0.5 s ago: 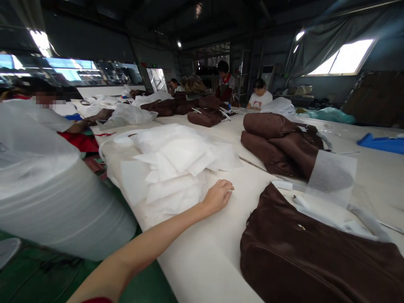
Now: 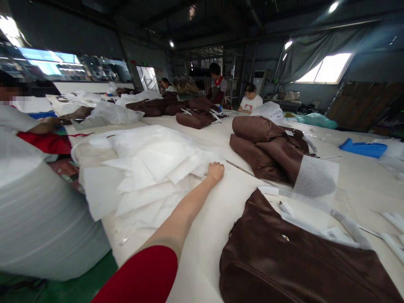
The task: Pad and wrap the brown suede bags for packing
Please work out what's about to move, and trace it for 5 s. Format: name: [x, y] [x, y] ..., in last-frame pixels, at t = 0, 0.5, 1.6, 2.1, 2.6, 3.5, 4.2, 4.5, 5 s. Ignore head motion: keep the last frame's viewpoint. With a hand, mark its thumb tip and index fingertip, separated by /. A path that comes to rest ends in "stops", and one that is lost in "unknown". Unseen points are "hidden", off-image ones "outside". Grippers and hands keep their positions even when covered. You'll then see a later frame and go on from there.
brown suede bag: [297, 261] [315, 295] [330, 282] [311, 266] [316, 270] [310, 274] [311, 273] [311, 272] [318, 284]
long white foam sheet: [205, 160] [261, 204] outside outside outside outside outside outside outside
left hand: [227, 172]/[224, 166] [262, 236]/[271, 232] [283, 288]/[292, 254] [259, 279]/[266, 266] [261, 277]/[273, 282] [263, 282]/outside [239, 273]/[261, 277] [235, 276]/[246, 260] [242, 262]/[247, 272]

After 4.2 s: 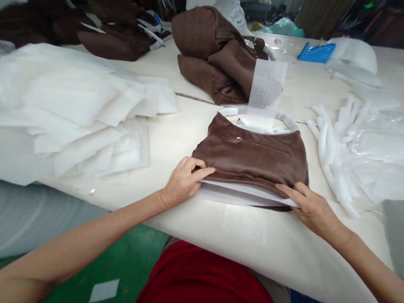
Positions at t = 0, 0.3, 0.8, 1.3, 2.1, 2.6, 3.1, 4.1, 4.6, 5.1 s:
brown suede bag: [252, 158] [254, 158] [257, 162] [261, 163] [252, 159] [255, 157] [259, 151] [250, 159] stops
long white foam sheet: [246, 194] [244, 192] [252, 195] [247, 201] [270, 202] [270, 202] [270, 195] [257, 206] stops
white foam tube: hidden hidden hidden hidden hidden hidden hidden [343, 122] [350, 122] [310, 189]
left hand: [199, 174]/[214, 169] [196, 177]/[202, 165] [200, 167]/[206, 172] [217, 176]/[209, 174] [234, 199]/[255, 181] [235, 190]/[256, 177] [234, 191]/[255, 175] unknown
right hand: [302, 201]/[278, 186] [296, 199]/[287, 191] [314, 199]/[290, 188] [305, 199]/[280, 197] [312, 233]/[313, 215] [211, 224]/[212, 216] [232, 194]/[232, 191] [335, 133]/[329, 134] [361, 104]/[372, 100] unknown

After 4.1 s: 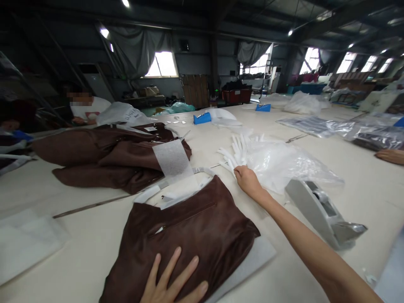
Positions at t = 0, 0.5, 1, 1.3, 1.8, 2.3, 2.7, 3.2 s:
white foam tube: [232, 164] [232, 167] [245, 239] outside [218, 297] hidden hidden hidden
right hand: [234, 173]/[233, 174] [227, 157]/[231, 152] unknown

